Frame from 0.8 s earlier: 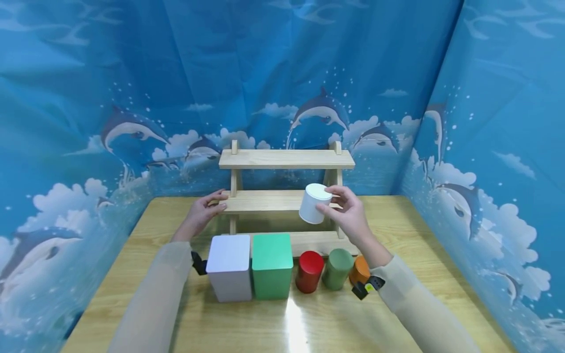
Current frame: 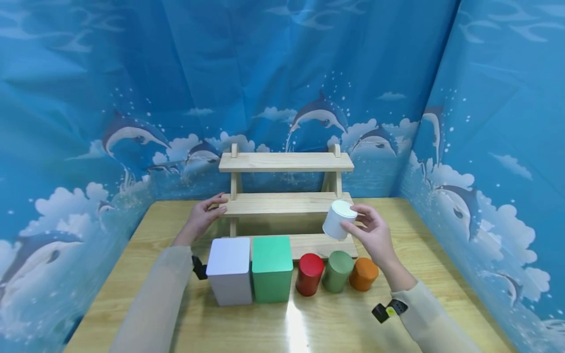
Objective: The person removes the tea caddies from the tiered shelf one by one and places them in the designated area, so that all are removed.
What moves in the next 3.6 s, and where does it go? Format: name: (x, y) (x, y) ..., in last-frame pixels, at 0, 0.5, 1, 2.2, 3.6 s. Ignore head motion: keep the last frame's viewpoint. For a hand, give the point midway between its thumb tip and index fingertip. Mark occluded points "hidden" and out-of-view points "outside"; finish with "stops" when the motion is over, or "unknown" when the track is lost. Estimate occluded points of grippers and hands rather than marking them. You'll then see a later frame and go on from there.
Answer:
white cylindrical tea caddy: (340, 219) (353, 226) (368, 234) (395, 259) (389, 272)
right hand: (347, 217) (361, 225) (377, 233) (402, 263) (406, 268)

